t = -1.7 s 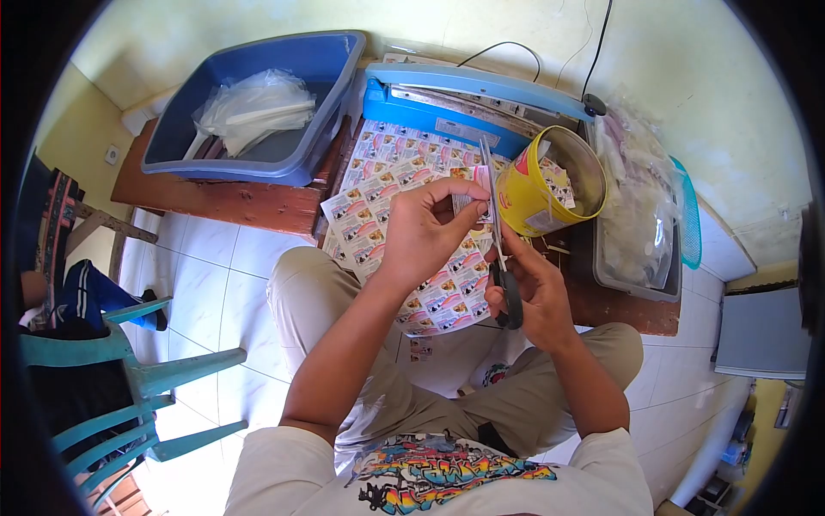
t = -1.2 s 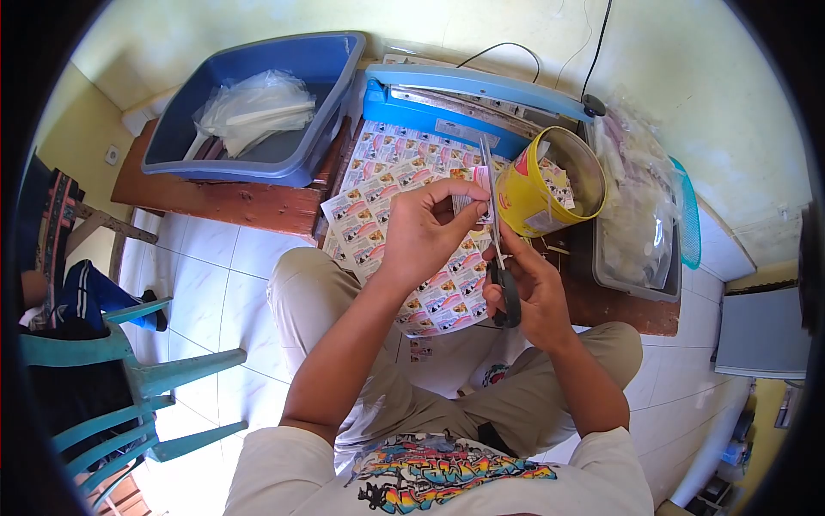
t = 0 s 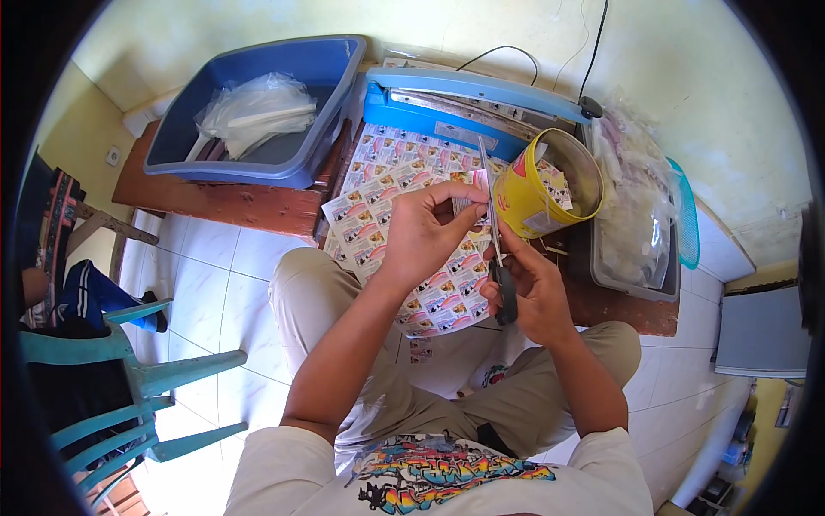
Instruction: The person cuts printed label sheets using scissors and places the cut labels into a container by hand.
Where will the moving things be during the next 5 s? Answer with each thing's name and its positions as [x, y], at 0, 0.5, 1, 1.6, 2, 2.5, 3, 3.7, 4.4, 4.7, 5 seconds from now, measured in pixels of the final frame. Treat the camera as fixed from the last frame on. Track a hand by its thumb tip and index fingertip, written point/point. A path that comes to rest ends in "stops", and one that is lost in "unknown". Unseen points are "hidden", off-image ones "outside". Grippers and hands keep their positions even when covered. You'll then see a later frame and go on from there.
black-handled scissors: [498, 250] [489, 245] [472, 257] stops
small stack of cut labels: [473, 193] [462, 180] [467, 185] [498, 202] [535, 170] [563, 139] [552, 168] [561, 177] [556, 195] stops
left hand: [475, 211]/[478, 199] [474, 197]/[477, 183] [487, 209]/[481, 177] [497, 240]/[495, 196] [552, 225]/[565, 170] [565, 145]/[574, 125] [554, 169]/[556, 148] [565, 174]/[570, 155] [568, 192]/[569, 175] stops
right hand: [477, 294]/[495, 222] [474, 274]/[494, 219] [478, 271]/[474, 233] [486, 256]/[489, 219] [579, 233]/[575, 191] [607, 156]/[602, 137] [596, 173]/[590, 152] [600, 183]/[602, 158] [597, 194]/[605, 174] [597, 195]/[607, 174] [595, 188]/[603, 164]

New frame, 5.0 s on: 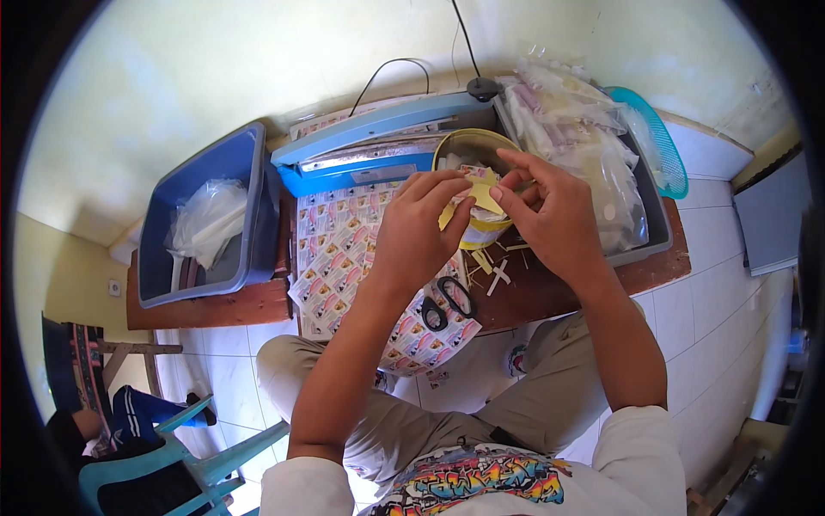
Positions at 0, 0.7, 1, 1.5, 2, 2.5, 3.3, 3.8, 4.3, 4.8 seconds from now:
strip of printed labels: [336, 267] [336, 267] [336, 267] [336, 267] [336, 267] [339, 279] [344, 287] [351, 288] stops
left hand: [470, 204]/[468, 187] [379, 246]/[369, 229] [372, 268]/[360, 249] [385, 288]/[366, 265] [371, 283]/[363, 267] [346, 289]/[347, 274] [325, 295]/[328, 280] [329, 288]/[334, 274] [365, 321]/[345, 284] [386, 313]/[373, 272]
right hand: [500, 192]/[505, 155] [416, 257]/[412, 212] [401, 281]/[390, 239] [397, 300]/[380, 270] [405, 302]/[391, 270] [396, 298]/[383, 271] [399, 279]/[391, 259] [398, 271]/[394, 248] [400, 275]/[395, 249] [408, 269]/[399, 258]

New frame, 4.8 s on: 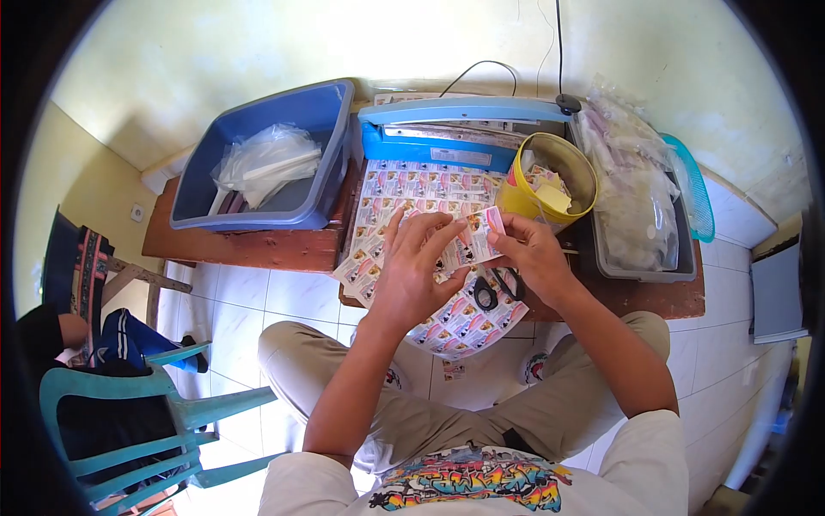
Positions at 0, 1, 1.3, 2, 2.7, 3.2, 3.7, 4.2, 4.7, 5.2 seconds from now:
black-handled scissors: [489, 275] [489, 275] [489, 275] [489, 275] [489, 275] [480, 264] [485, 259] [484, 267] [483, 253] [481, 252]
strip of printed labels: [421, 250] [405, 234] [409, 244] [422, 254] [408, 235] [401, 235] [396, 226] [375, 211] [389, 213] [391, 220]
left hand: [458, 270]/[463, 224] [448, 255]/[442, 214] [451, 261]/[446, 220] [460, 270]/[456, 228] [443, 249]/[433, 212] [432, 249]/[417, 213] [433, 239]/[415, 202] [419, 220]/[400, 186] [442, 231]/[427, 190] [448, 238]/[436, 198]
right hand: [489, 233]/[479, 224] [484, 220]/[477, 210] [484, 230]/[477, 217] [489, 240]/[480, 225] [484, 270]/[490, 234] [486, 293]/[481, 251] [491, 290]/[489, 237] [492, 317]/[487, 257] [488, 304]/[482, 240] [486, 299]/[483, 235]

